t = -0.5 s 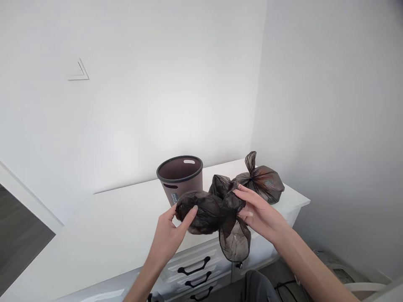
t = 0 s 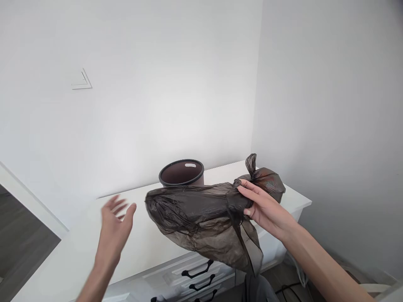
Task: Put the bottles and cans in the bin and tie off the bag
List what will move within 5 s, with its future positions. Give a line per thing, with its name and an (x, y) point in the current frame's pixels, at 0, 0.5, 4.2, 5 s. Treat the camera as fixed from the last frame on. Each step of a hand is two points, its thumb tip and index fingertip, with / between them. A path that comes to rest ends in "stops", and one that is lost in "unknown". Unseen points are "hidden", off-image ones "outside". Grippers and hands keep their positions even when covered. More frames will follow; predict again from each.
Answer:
black bin liner: (205, 220) (215, 241) (176, 189) (176, 180)
left hand: (138, 199)/(125, 195) (192, 238)/(182, 255) unknown
right hand: (238, 189)/(237, 185) (217, 215)/(217, 190) (183, 161)/(182, 160) (202, 186)/(195, 173)

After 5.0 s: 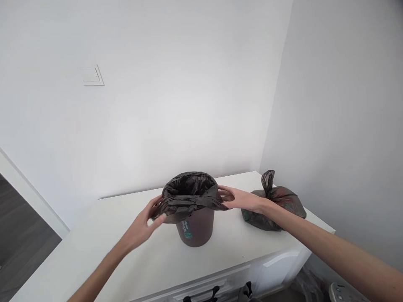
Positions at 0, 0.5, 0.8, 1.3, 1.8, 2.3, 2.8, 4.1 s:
brown plastic bin: (194, 216) (194, 216) (194, 216) (194, 216) (196, 198) (228, 180) (230, 175) (230, 175)
black bin liner: (191, 197) (193, 206) (192, 204) (191, 208) (197, 196) (227, 174) stops
left hand: (165, 211)/(165, 195) (166, 223)/(170, 212) (172, 204)/(176, 195) (156, 250)/(154, 226) (152, 253)/(151, 236) (151, 254)/(152, 237) (153, 253)/(153, 238) (159, 257)/(156, 241)
right hand: (220, 207)/(211, 187) (221, 220)/(210, 191) (218, 196)/(206, 180) (223, 201)/(215, 179) (199, 195)/(206, 193) (237, 176)/(232, 166) (230, 219)/(225, 214) (223, 232)/(221, 220)

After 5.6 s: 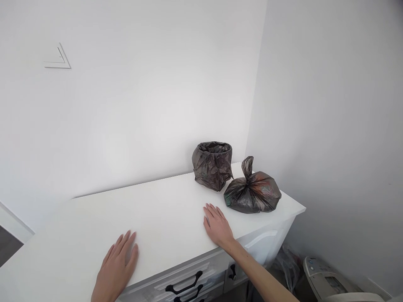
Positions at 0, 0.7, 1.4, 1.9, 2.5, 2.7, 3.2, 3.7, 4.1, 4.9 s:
translucent black trash bag: (253, 192) (253, 192) (228, 206) (190, 231) (185, 225) (183, 225) (184, 229) (179, 226) (179, 231) (185, 226)
clear bottle with teal cap: hidden hidden hidden hidden hidden hidden hidden hidden (166, 226) (176, 233)
left hand: (136, 248)/(134, 233) (133, 253)/(133, 234) (136, 248)/(137, 235) (181, 221)/(187, 216) (157, 219)/(159, 219) (162, 219)/(159, 208) (168, 219)/(170, 216) (127, 211)/(118, 213) (158, 237)/(158, 252) (158, 243)/(177, 229)
right hand: (206, 217)/(204, 207) (230, 197)/(225, 197) (230, 198)/(228, 199) (198, 217)/(190, 214) (210, 215)/(210, 220) (207, 222)/(199, 211) (192, 220)/(181, 210) (202, 202)/(204, 199) (169, 219)/(171, 222) (202, 258)/(186, 235)

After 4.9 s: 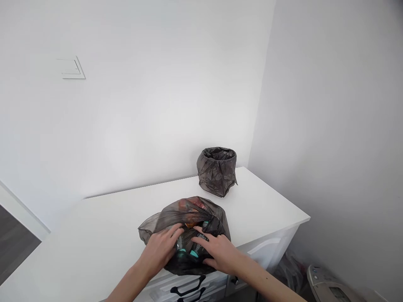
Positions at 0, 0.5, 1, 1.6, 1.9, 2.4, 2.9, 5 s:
translucent black trash bag: (191, 231) (185, 228) (183, 230) (183, 231) (181, 231) (185, 232) (184, 234) (181, 234)
clear bottle with teal cap: (183, 237) (121, 209) (103, 217) stops
clear bottle with teal cap: (198, 243) (198, 243) (198, 243) (194, 238) (196, 234) (194, 242) (197, 234) (83, 241)
left hand: (166, 246)/(184, 233) (110, 208)/(110, 204) (107, 207)/(96, 210) (116, 214)/(99, 208) (117, 210)/(102, 209) (116, 221)/(96, 219) (105, 263)/(103, 262) (102, 238)/(88, 237)
right hand: (207, 263)/(192, 240) (203, 245)/(190, 231) (197, 247)/(188, 233) (200, 243)/(190, 241) (200, 240)/(190, 232) (203, 242)/(189, 235) (200, 235)/(192, 228) (198, 232)/(192, 233)

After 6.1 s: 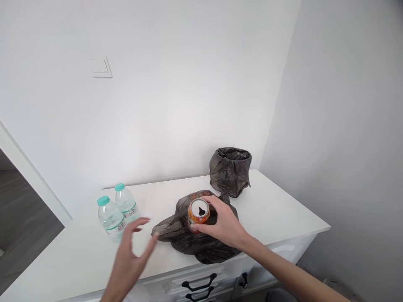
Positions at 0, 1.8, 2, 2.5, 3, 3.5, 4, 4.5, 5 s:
translucent black trash bag: (200, 234) (200, 234) (197, 229) (184, 273) (208, 255) (223, 247) (226, 248) (223, 245) (221, 247)
orange soda can: (199, 214) (102, 250) stops
orange soda can: hidden (197, 205) (196, 207) (189, 226) (137, 228) (139, 222) stops
left hand: (153, 237)/(144, 221) (115, 265)/(86, 266) (140, 260)/(131, 252) (195, 224)/(185, 211) (148, 223)/(134, 215) (146, 254)/(137, 237) (157, 244)/(158, 234) (153, 241)/(150, 234) (190, 224)/(181, 220)
right hand: (194, 228)/(198, 204) (204, 211)/(198, 199) (203, 216)/(197, 198) (195, 251)/(194, 210) (216, 238)/(214, 220) (229, 234)/(228, 216) (254, 223)/(255, 208) (248, 208)/(245, 200) (249, 226)/(237, 209)

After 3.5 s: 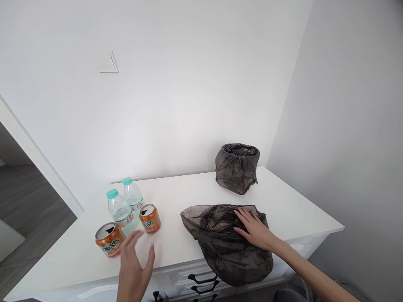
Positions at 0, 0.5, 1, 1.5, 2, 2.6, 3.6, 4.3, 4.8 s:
translucent black trash bag: (229, 241) (232, 242) (230, 239) (228, 240) (235, 245) (223, 204) (211, 242) (198, 238) (204, 235)
left hand: (154, 243)/(145, 227) (164, 235)/(165, 226) (160, 232)/(157, 225) (196, 217)/(187, 213) (200, 224)/(190, 228) (154, 170)/(149, 178) (176, 255)/(181, 230) (187, 222)/(190, 210) (173, 271)/(201, 248)
right hand: (235, 228)/(234, 211) (261, 218)/(262, 204) (256, 203)/(253, 195) (261, 220)/(247, 203) (284, 197)/(270, 187) (299, 198)/(283, 189) (224, 218)/(217, 208) (215, 228)/(213, 213) (252, 259)/(232, 227)

